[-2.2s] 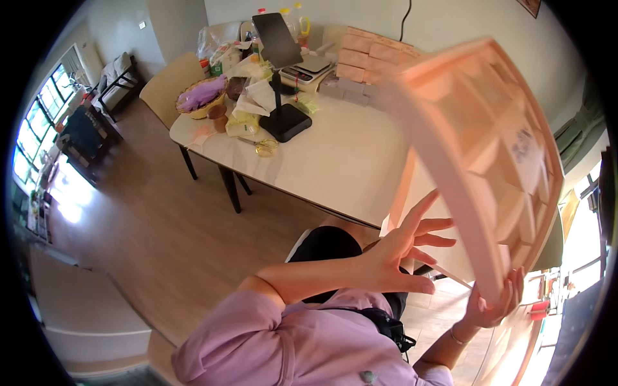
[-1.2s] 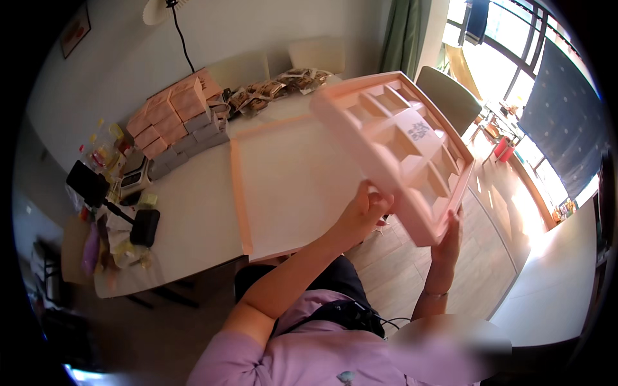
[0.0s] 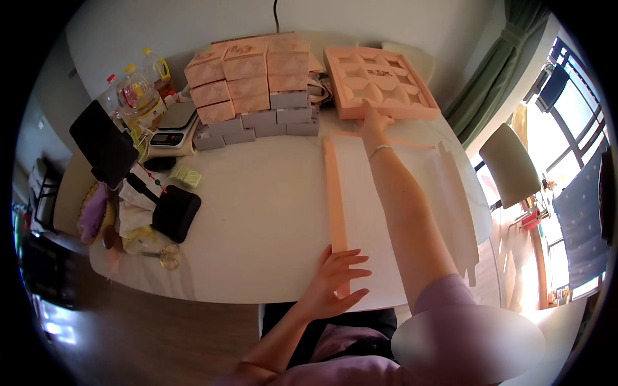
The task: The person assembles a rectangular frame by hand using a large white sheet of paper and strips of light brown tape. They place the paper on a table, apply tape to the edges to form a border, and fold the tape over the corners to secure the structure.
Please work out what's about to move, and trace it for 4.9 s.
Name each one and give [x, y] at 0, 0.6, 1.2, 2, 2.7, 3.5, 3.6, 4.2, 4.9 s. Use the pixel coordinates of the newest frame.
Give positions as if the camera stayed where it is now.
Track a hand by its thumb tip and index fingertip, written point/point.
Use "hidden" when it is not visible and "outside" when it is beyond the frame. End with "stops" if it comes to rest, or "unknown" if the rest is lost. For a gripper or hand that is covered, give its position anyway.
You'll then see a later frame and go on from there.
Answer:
pink compartment tray box: [379, 81] [406, 107] stops
large white paper sheet with peach edges: [398, 214] [398, 214] [389, 219] [392, 245] [373, 234] [372, 232] [370, 235] [396, 228] [364, 224]
left hand: [364, 290]/[369, 274] [351, 274]/[360, 264] [326, 307]/[336, 291] [333, 334]/[333, 329] [440, 219]/[445, 204] [431, 215]/[435, 198] [431, 219]/[436, 203] [434, 300]/[424, 280] [322, 292]/[336, 286]
right hand: [363, 100]/[385, 113] [447, 175]/[450, 160] [453, 266]/[450, 266] [460, 249]/[450, 250] [462, 241]/[453, 240] [456, 237]/[455, 238] [454, 243]/[455, 245] [412, 301]/[399, 303] [420, 291]/[425, 287]

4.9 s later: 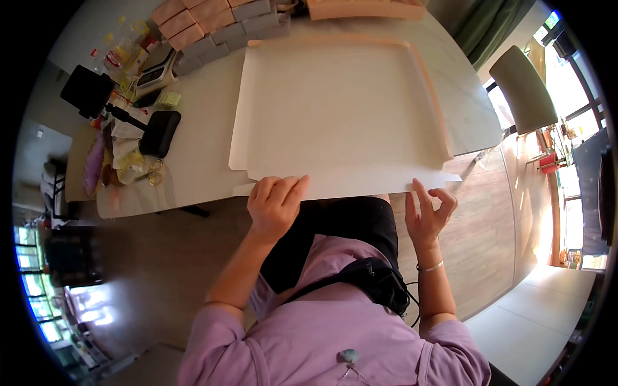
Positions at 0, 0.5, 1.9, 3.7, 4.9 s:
large white paper sheet with peach edges: [338, 114] [338, 108] [325, 99] stops
left hand: [294, 187]/[306, 176] [295, 187]/[304, 174] [299, 186]/[294, 181] [352, 179]/[341, 174] [376, 170]/[377, 163]
right hand: [412, 191]/[416, 184] [353, 184]/[346, 171] [325, 185]/[321, 179] [362, 175]/[365, 174] [415, 167]/[415, 161]

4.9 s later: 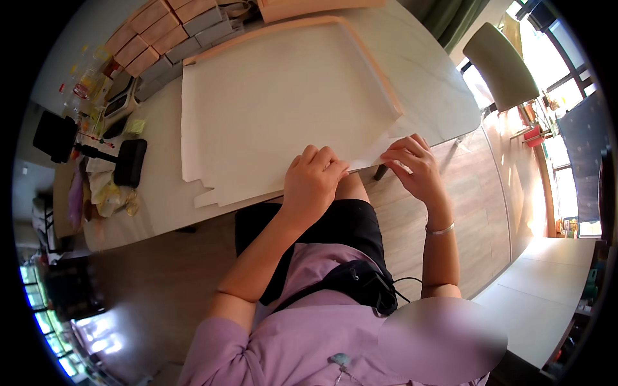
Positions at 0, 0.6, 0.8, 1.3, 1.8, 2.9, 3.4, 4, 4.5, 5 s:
left hand: [346, 173]/[345, 167] [349, 165]/[347, 162] [352, 165]/[351, 160] [347, 153]/[345, 152] [349, 154]/[332, 152] [308, 167]/[300, 166] [270, 190]/[263, 188] [255, 188]/[254, 179] [274, 204]/[273, 194] [266, 194]/[266, 191]
right hand: [388, 164]/[387, 158] [382, 158]/[385, 154] [379, 157]/[382, 154] [376, 148]/[379, 143] [372, 159]/[374, 146] [310, 202]/[327, 151] [301, 221]/[310, 167] [292, 230]/[283, 179] [307, 197]/[300, 188] [304, 185]/[300, 183]

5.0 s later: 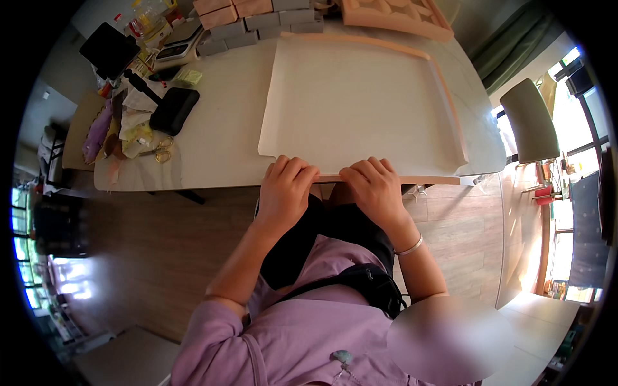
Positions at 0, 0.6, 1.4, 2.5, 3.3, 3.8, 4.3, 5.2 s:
large white paper sheet with peach edges: [360, 105] [354, 102] [359, 106] [355, 107] [352, 98] [352, 96] [348, 95] [341, 92]
left hand: [313, 178]/[315, 175] [301, 165]/[297, 162] [345, 176]/[347, 173] [381, 187]/[379, 180] [380, 152]/[369, 153] [337, 146]/[322, 148] [337, 150]/[313, 149] [301, 149]/[286, 150]
right hand: [350, 179]/[349, 175] [377, 173]/[379, 172] [381, 185]/[383, 180] [414, 192]/[419, 187] [411, 157]/[417, 160] [407, 154]/[418, 158] [403, 148]/[410, 148] [360, 147]/[368, 119]

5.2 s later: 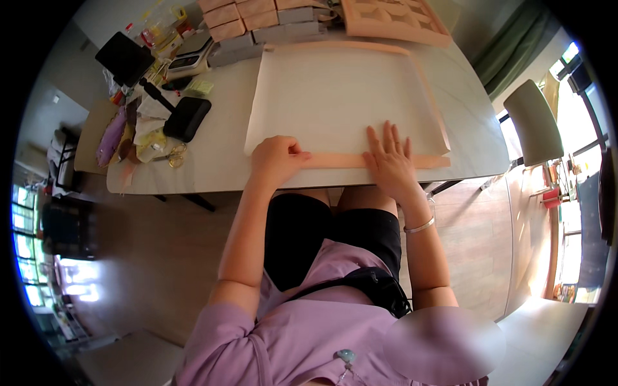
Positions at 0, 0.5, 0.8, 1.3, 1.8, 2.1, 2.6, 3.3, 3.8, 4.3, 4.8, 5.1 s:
large white paper sheet with peach edges: [345, 101] [348, 107] [349, 106] [355, 107] [362, 114] [361, 112] [364, 116] [366, 123] [365, 125] [368, 127] [370, 134] [367, 135]
left hand: [308, 156]/[294, 157] [292, 163]/[282, 162] [297, 158]/[291, 142] [326, 193]/[307, 153] [317, 187]/[302, 152] [316, 186]/[300, 152] [315, 184]/[307, 163] [328, 202]/[322, 197] [361, 230]/[363, 217] [334, 200]/[344, 194] [357, 215]/[372, 208] [360, 225]/[372, 221]
right hand: [364, 154]/[371, 127] [350, 163]/[367, 136] [313, 158]/[321, 127] [320, 158]/[332, 126] [366, 157]/[385, 129] [398, 157]/[411, 135] [418, 180]/[421, 167] [418, 186]/[424, 183] [381, 215]/[387, 207] [381, 224]/[398, 205] [395, 236]/[407, 221] [397, 232]/[416, 219]

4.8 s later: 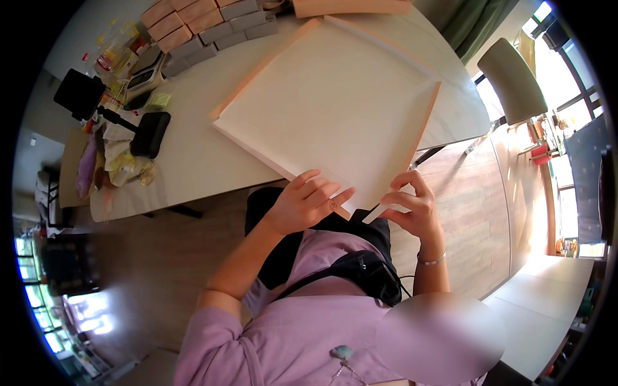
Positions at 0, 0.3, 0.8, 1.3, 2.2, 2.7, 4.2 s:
left hand: [332, 200]/[347, 191] [337, 210]/[349, 204] [345, 218]/[342, 204] [347, 211]/[361, 203] [324, 199]/[335, 194] [327, 197]/[338, 188] [357, 203]/[369, 201]
right hand: [376, 217]/[386, 199] [377, 212]/[395, 196] [401, 170]/[412, 160] [396, 157]/[400, 160] [425, 155]/[428, 164] [418, 185]/[432, 163] [433, 217]/[428, 202]

